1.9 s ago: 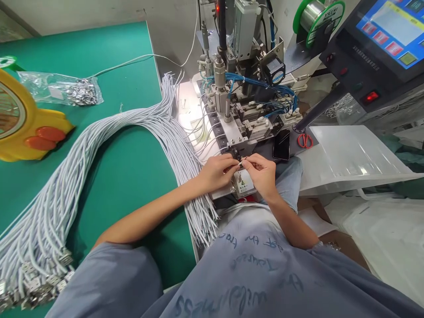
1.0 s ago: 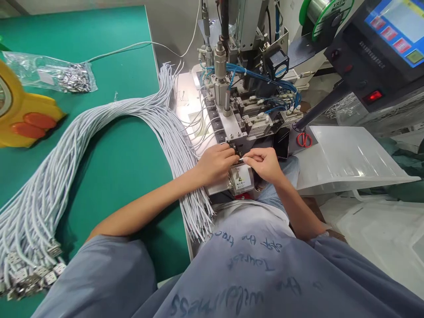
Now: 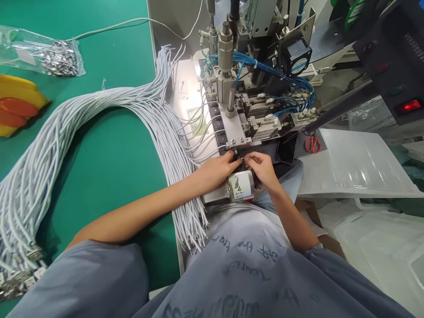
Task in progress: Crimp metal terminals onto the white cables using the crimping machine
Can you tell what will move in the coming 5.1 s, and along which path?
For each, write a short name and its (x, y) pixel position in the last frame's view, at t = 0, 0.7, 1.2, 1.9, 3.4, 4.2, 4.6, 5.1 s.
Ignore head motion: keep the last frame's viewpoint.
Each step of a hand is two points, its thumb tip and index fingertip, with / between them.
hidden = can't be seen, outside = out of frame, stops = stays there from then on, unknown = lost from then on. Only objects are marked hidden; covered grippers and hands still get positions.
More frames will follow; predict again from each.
white cable: (241, 160) (240, 159) (235, 162) (229, 155) (218, 155) stops
left hand: (228, 169)/(240, 160) (229, 168)/(238, 159) (216, 166)/(218, 171) (213, 163)/(216, 165) (249, 196)/(249, 193) (178, 202)/(181, 191) (165, 204)/(170, 197) (166, 203)/(166, 199)
right hand: (244, 159)/(244, 161) (244, 157)/(244, 159) (245, 156)/(248, 162) (209, 212)/(206, 216) unknown

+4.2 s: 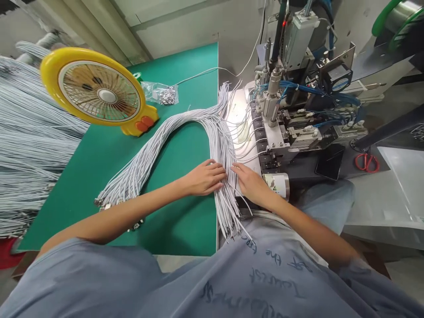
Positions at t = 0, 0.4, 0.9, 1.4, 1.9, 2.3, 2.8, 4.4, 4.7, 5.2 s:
left hand: (224, 184)/(226, 179) (215, 183)/(217, 181) (216, 183)/(214, 182) (215, 183)/(213, 181) (221, 164)/(223, 164) (223, 190)/(218, 191) (237, 225)/(228, 220) (277, 182)/(285, 178) (275, 168)/(279, 167) (276, 163)/(277, 166)
right hand: (241, 178)/(228, 170) (219, 165)/(218, 162) (220, 162)/(222, 160) (220, 151)/(219, 153) (226, 180)/(229, 181) (233, 188)/(240, 191) (254, 201)/(252, 207) (268, 176)/(263, 176) (284, 168)/(286, 166) (284, 161)/(280, 160)

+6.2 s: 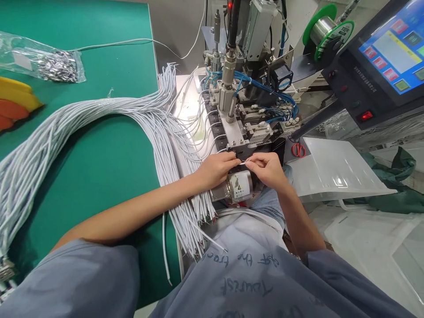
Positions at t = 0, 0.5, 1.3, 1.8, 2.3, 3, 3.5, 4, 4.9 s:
white cable: (242, 163) (239, 161) (238, 161) (239, 161) (235, 162) (228, 155) (219, 136) stops
left hand: (233, 163)/(240, 166) (227, 166)/(230, 168) (228, 168)/(235, 163) (229, 168)/(235, 163) (219, 167)/(219, 173) (215, 164)/(219, 165) (237, 174)/(232, 180) (253, 206)/(254, 201) (234, 160)/(236, 160)
right hand: (245, 163)/(244, 167) (247, 160)/(244, 159) (242, 161)/(241, 163) (242, 159)/(242, 162) (241, 159)/(244, 165) (254, 173)/(246, 171) (216, 195)/(212, 195) unknown

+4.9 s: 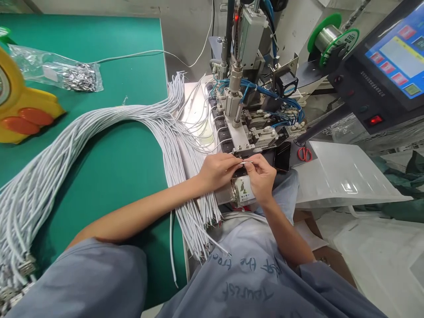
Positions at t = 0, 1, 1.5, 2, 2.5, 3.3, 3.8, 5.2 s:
white cable: (242, 163) (244, 161) (246, 161) (247, 165) (246, 163) (235, 157) (227, 140) (227, 140)
left hand: (240, 163)/(242, 163) (233, 159)/(240, 162) (236, 165)/(237, 166) (236, 167)/(239, 166) (237, 167)/(239, 167) (221, 164)/(224, 165) (240, 171)/(233, 178) (245, 170)/(248, 172)
right hand: (246, 162)/(242, 163) (246, 163)/(245, 165) (251, 161)/(246, 161) (248, 163)/(247, 166) (248, 161)/(247, 164) (261, 166)/(259, 172) (219, 206)/(216, 204) (255, 170)/(253, 175)

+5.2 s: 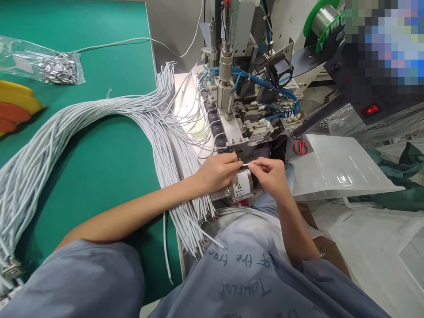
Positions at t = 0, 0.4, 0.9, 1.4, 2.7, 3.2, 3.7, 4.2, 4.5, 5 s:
white cable: (246, 165) (246, 165) (244, 162) (240, 159) (226, 153) (224, 152) (222, 148) stops
left hand: (238, 166)/(242, 168) (239, 168)/(244, 171) (237, 168)/(237, 168) (224, 168)/(235, 162) (213, 162)/(217, 166) (225, 161)/(221, 166) (242, 168)/(245, 166) (240, 167)/(246, 168) (239, 166)/(245, 169) (235, 163)/(238, 165)
right hand: (249, 165)/(247, 170) (248, 166)/(244, 168) (248, 161)/(244, 163) (243, 158)/(243, 161) (254, 164)/(253, 170) (217, 203)/(209, 192) (250, 169)/(252, 167) (248, 165)/(245, 168) stops

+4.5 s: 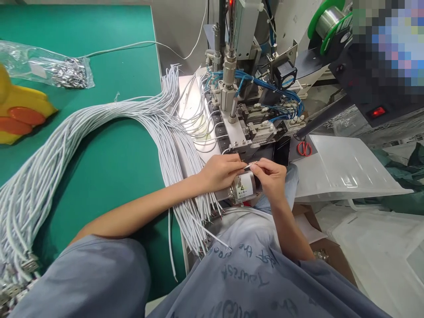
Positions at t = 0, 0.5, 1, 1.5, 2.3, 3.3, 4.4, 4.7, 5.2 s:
white cable: (248, 166) (247, 165) (243, 160) (242, 161) (241, 159) (229, 152) (222, 137) stops
left hand: (242, 168)/(248, 170) (238, 165)/(241, 166) (229, 166)/(235, 163) (229, 168)/(238, 162) (229, 167)/(235, 164) (223, 160)/(223, 164) (244, 168)/(248, 169) (241, 164)/(245, 168) (240, 164)/(242, 167)
right hand: (250, 166)/(248, 171) (249, 166)/(248, 171) (251, 160)/(246, 160) (245, 159)/(245, 163) (242, 158)/(247, 165) (222, 203)/(214, 192) (251, 167)/(255, 163) (247, 163)/(245, 163) (248, 164)/(246, 167)

